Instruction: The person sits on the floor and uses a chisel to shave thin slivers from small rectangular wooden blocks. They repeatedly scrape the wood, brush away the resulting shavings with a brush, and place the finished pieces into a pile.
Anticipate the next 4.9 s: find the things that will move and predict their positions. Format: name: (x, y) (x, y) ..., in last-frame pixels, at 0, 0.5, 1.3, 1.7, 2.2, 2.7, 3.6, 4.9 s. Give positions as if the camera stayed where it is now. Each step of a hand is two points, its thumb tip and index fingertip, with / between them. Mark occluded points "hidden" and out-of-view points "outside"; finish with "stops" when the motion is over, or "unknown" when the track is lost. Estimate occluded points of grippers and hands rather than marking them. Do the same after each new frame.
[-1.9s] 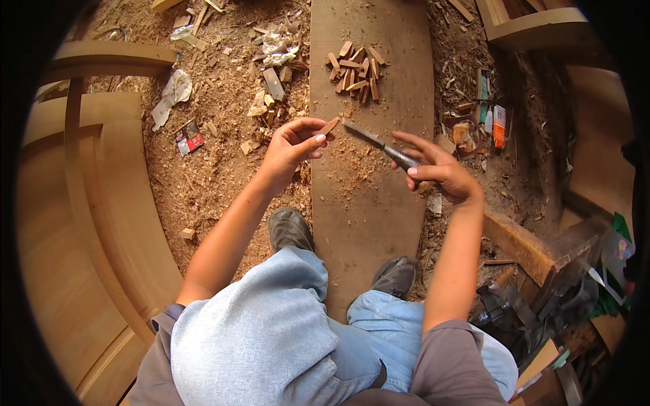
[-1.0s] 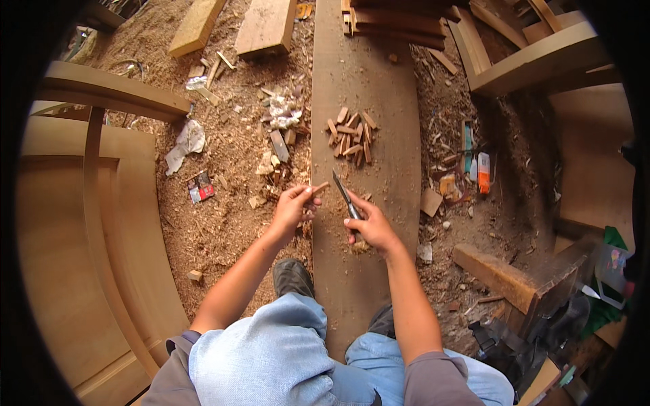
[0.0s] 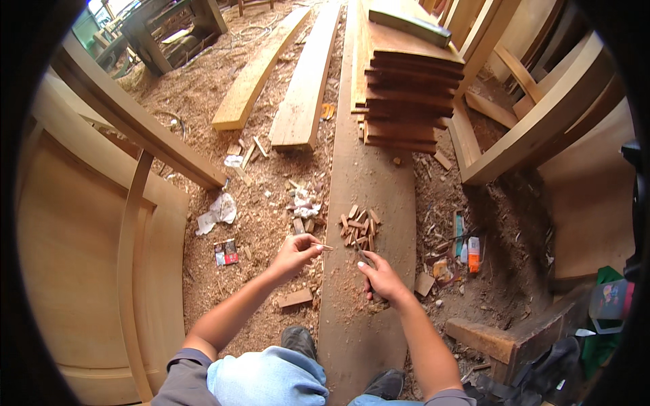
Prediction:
chisel with frayed dark handle: (369, 270) (400, 244) (286, 251) (255, 288) (224, 323) (228, 307) (282, 259) (303, 240)
small wooden peg: (323, 247) (322, 198) (180, 258) (177, 292) (163, 294) (180, 287) (184, 273) (211, 288)
left hand: (322, 247)/(321, 249) (319, 193)/(316, 197) (180, 259)/(180, 258) (178, 291)/(174, 289) (163, 293)/(163, 298) (180, 287)/(179, 290) (183, 281)/(183, 279) (203, 293)/(201, 289)
right hand: (357, 262)/(360, 254) (397, 253)/(392, 237) (272, 259)/(274, 230) (240, 297)/(238, 272) (218, 332)/(199, 301) (226, 319)/(206, 281) (270, 250)/(264, 217) (286, 230)/(294, 208)

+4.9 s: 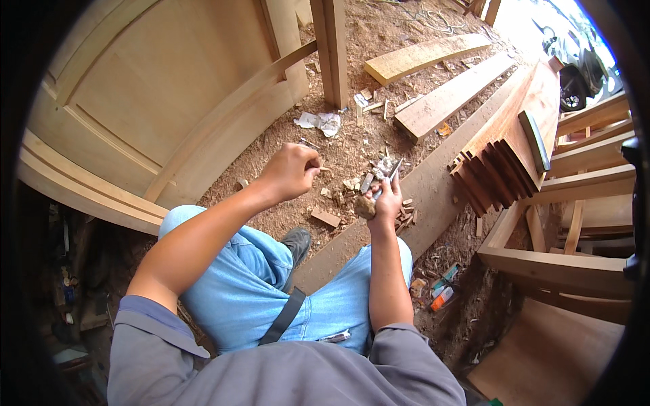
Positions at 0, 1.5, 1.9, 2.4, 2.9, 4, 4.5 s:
chisel with frayed dark handle: (381, 190) (331, 192) (362, 188) (340, 195) (350, 188) (346, 192) (406, 197)
small wooden peg: (322, 168) (318, 149) (328, 142) (321, 154) (336, 135) (335, 141) (333, 156)
left hand: (315, 167)/(314, 164) (316, 150)/(315, 148) (324, 144)/(322, 142) (319, 157)/(317, 155) (330, 136)/(331, 136) (329, 141)/(329, 142) (328, 153)/(327, 155)
right hand: (380, 177)/(390, 170) (328, 188)/(331, 168) (364, 180)/(369, 166) (351, 182)/(353, 168) (348, 188)/(353, 162) (344, 193)/(346, 167) (412, 183)/(422, 175)

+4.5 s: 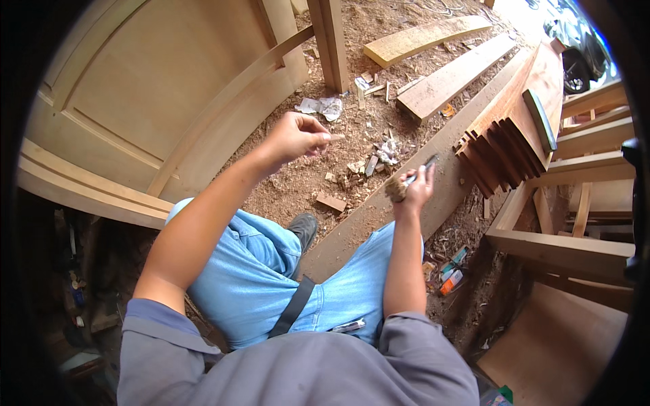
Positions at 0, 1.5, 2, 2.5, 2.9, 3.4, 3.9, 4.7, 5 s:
chisel with frayed dark handle: (411, 178) (349, 177) (376, 174) (373, 171) (380, 171) (388, 173) (359, 177) (403, 177) (349, 176)
small wooden peg: (334, 137) (335, 127) (333, 125) (349, 152) (360, 169) (362, 166) (347, 126) (335, 131) (330, 118)
left hand: (329, 135)/(328, 137) (334, 127)/(333, 128) (330, 127)/(328, 131) (341, 144)/(342, 157) (352, 171)/(351, 176) (357, 172)/(353, 167) (347, 134)/(347, 130) (335, 139)/(333, 135) (329, 126)/(327, 123)
right hand: (417, 164)/(427, 155) (348, 174)/(349, 151) (382, 165)/(386, 151) (360, 171)/(379, 146) (363, 173)/(389, 143) (375, 171)/(401, 145) (352, 180)/(359, 151) (417, 165)/(423, 149) (348, 175)/(349, 149)

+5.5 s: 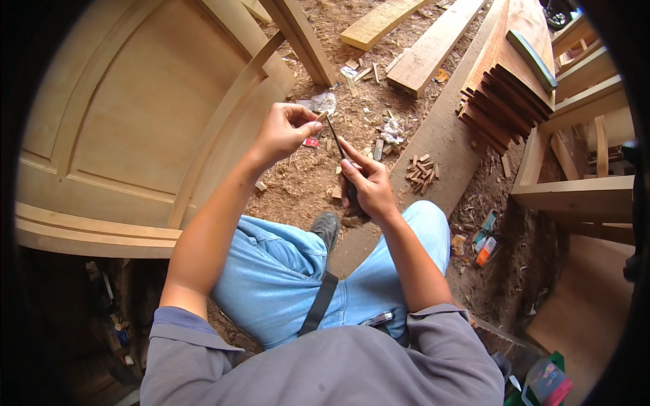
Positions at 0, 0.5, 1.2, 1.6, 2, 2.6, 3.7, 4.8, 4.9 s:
chisel with frayed dark handle: (346, 167) (415, 158) (356, 167) (395, 163) (360, 165) (393, 162) (359, 164) stops
small wooden peg: (321, 118) (330, 138) (332, 118) (329, 108) (338, 111) (337, 112) (334, 117) (332, 118) (337, 121)
left hand: (320, 126)/(318, 124) (330, 143)/(329, 140) (334, 126)/(332, 122) (332, 115)/(333, 113) (336, 118)/(337, 118) (336, 118)/(337, 119) (334, 123)/(333, 119) (329, 123)/(326, 119) (332, 127)/(331, 122)
right hand: (343, 164)/(339, 141) (419, 137)/(426, 125) (352, 164)/(348, 142) (403, 146)/(406, 128) (360, 164)/(357, 139) (400, 145)/(402, 126) (353, 162)/(351, 139) stops

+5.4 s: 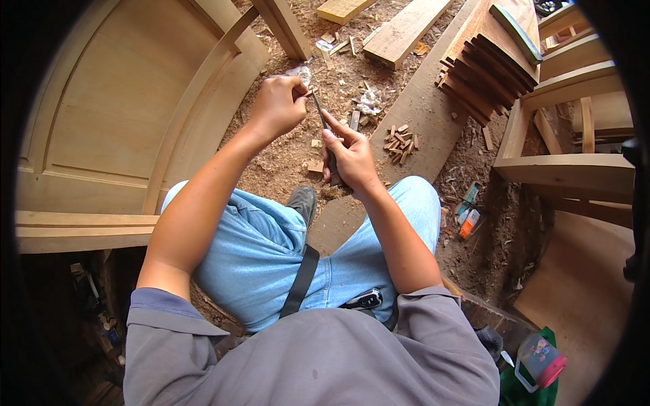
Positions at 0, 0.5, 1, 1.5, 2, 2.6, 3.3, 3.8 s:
chisel with frayed dark handle: (328, 138) (372, 128) (333, 142) (387, 127) (325, 137) (354, 121) (314, 132) (366, 122)
small wooden peg: (309, 92) (320, 97) (308, 95) (312, 100) (299, 98) (293, 91) (287, 87) (290, 77)
left hand: (304, 98)/(304, 94) (311, 103)/(313, 98) (300, 98)/(303, 95) (304, 103)/(306, 99) (292, 101)/(292, 98) (288, 95)/(288, 91) (283, 91)/(285, 91) (283, 81)/(286, 82)
right hand: (324, 133)/(321, 113) (375, 114)/(375, 100) (328, 132)/(323, 116) (386, 111)/(390, 103) (322, 128)/(313, 114) (356, 111)/(359, 98) (311, 131)/(306, 107) (372, 108)/(374, 95)

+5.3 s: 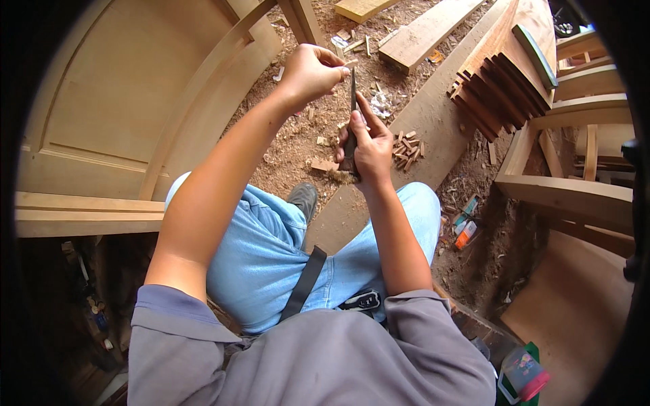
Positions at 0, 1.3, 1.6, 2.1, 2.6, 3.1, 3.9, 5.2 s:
chisel with frayed dark handle: (352, 122) (417, 134) (390, 125) (388, 124) (361, 116) (361, 122) (435, 181) (425, 245)
small wooden peg: (349, 64) (343, 113) (354, 82) (346, 98) (352, 110) (372, 115) (381, 122) (390, 153)
left hand: (346, 72)/(341, 69) (340, 109)/(335, 109) (350, 82)/(349, 85) (341, 93)/(345, 100) (349, 94)/(353, 110) (372, 98)/(369, 117) (383, 115)/(382, 123) (392, 157)/(394, 154)
right hand: (353, 115)/(355, 96) (420, 118)/(422, 118) (395, 117)/(400, 101) (390, 113)/(396, 100) (361, 106)/(367, 92) (365, 108)/(373, 93) (436, 170)/(447, 157) (423, 243)/(432, 234)

